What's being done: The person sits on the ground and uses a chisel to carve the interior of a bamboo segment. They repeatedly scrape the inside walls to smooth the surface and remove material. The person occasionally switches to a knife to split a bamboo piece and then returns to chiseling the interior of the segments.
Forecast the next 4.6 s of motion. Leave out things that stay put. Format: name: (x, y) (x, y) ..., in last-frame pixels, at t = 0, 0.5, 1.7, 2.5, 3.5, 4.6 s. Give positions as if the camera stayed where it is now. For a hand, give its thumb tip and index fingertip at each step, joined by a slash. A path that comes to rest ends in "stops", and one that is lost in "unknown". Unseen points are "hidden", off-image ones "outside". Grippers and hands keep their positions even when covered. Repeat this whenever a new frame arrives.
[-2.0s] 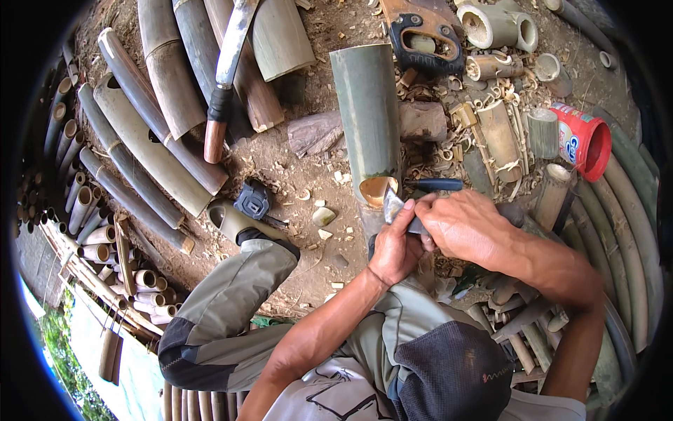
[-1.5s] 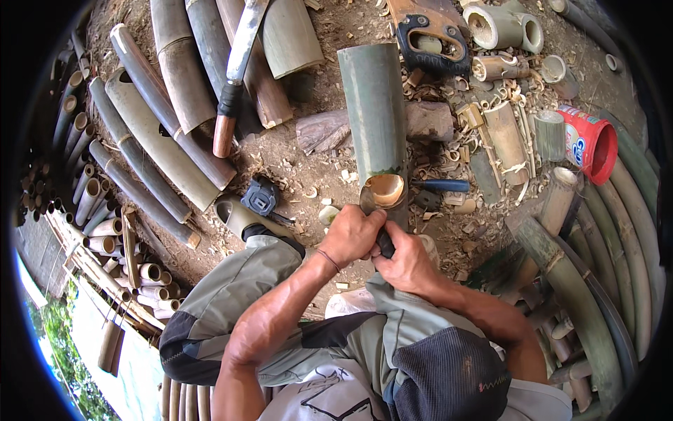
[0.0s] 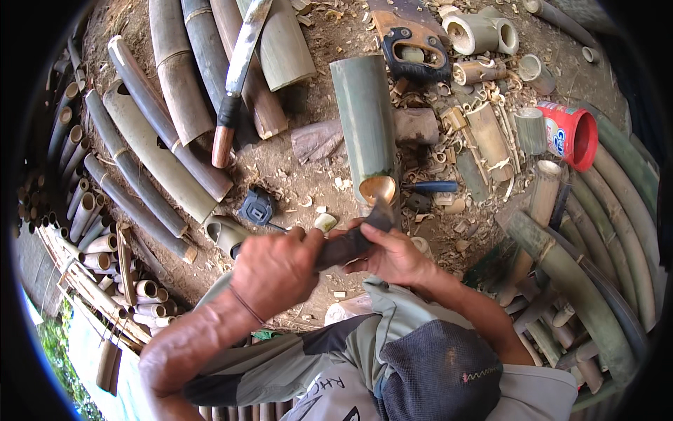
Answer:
short carving knife with dark handle: (352, 242) (357, 244) (352, 240) (383, 244) (339, 230) (364, 247)
left hand: (310, 271)/(307, 249) (336, 269)/(339, 250) (311, 246)/(314, 235) (361, 269)/(359, 253) (303, 245)/(308, 231) (329, 257)/(333, 247)
right hand: (368, 226)/(347, 224) (363, 235)/(360, 236) (371, 230)/(354, 223) (383, 231)/(377, 238) (357, 224)/(340, 224) (375, 243)/(360, 240)

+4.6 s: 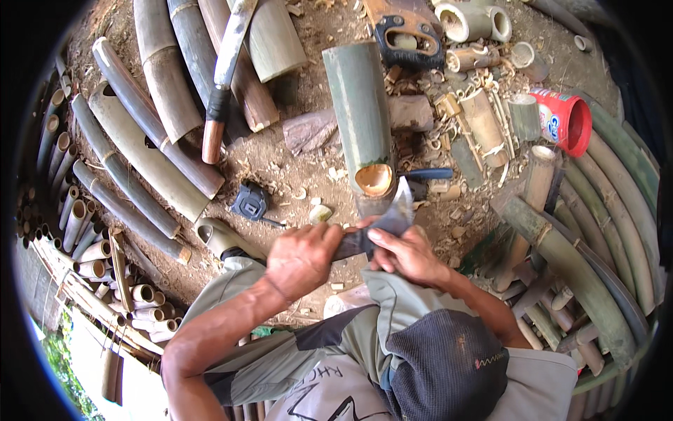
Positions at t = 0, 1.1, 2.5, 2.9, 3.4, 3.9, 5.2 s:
short carving knife with dark handle: (363, 238) (330, 206) (443, 210) (419, 195) (393, 223) (405, 217) (406, 216)
left hand: (328, 249)/(331, 239) (305, 219)/(300, 211) (441, 264)/(418, 220) (404, 182)/(423, 184) (387, 205)/(393, 236) (401, 195)/(417, 204) (396, 199)/(409, 218)
right hand: (375, 234)/(359, 231) (345, 191)/(330, 193) (462, 228)/(451, 192) (437, 196)/(438, 188) (395, 236)/(393, 220) (418, 234)/(412, 209) (416, 232)/(412, 221)

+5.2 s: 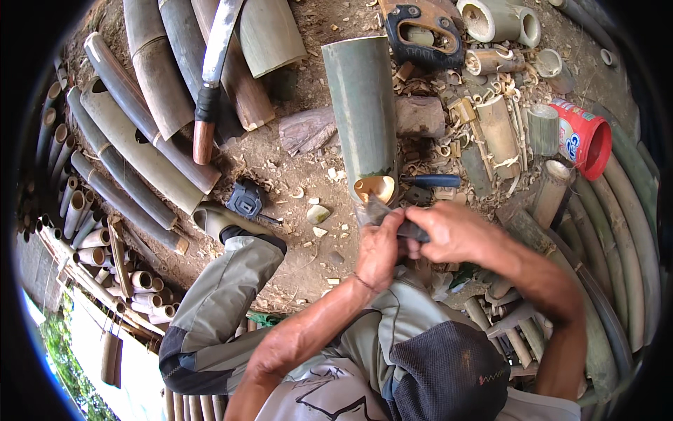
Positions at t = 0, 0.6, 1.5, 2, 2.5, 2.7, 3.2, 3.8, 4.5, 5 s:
short carving knife with dark handle: (407, 227) (414, 209) (414, 230) (417, 226) (396, 250) (414, 228) (377, 240) (409, 201) (411, 224) (462, 218)
long machete with wooden handle: (213, 72) (213, 72) (213, 72) (213, 72) (213, 72) (213, 72) (213, 72) (213, 72) (213, 72) outside
reddish-brown bamboo pole: (234, 63) (234, 63) (234, 63) (234, 63) (234, 63) (234, 63) (234, 63) (234, 63) (234, 63) (198, 7)
left hand: (397, 209)/(409, 229) (400, 192)/(421, 200) (406, 208)/(427, 207) (407, 201)/(432, 197) (392, 218)/(409, 217) (406, 201)/(430, 198) (375, 215)/(372, 243) (404, 183)/(420, 203) (311, 206)/(308, 194) (255, 123)/(228, 105)
right hand: (415, 245)/(413, 233) (438, 218)/(436, 218) (433, 244)/(431, 225) (435, 232)/(434, 211) (412, 261)/(414, 237) (433, 234)/(432, 217) (374, 256)/(379, 230) (432, 213)/(428, 200) (433, 223)/(443, 210) (450, 228)/(469, 211)

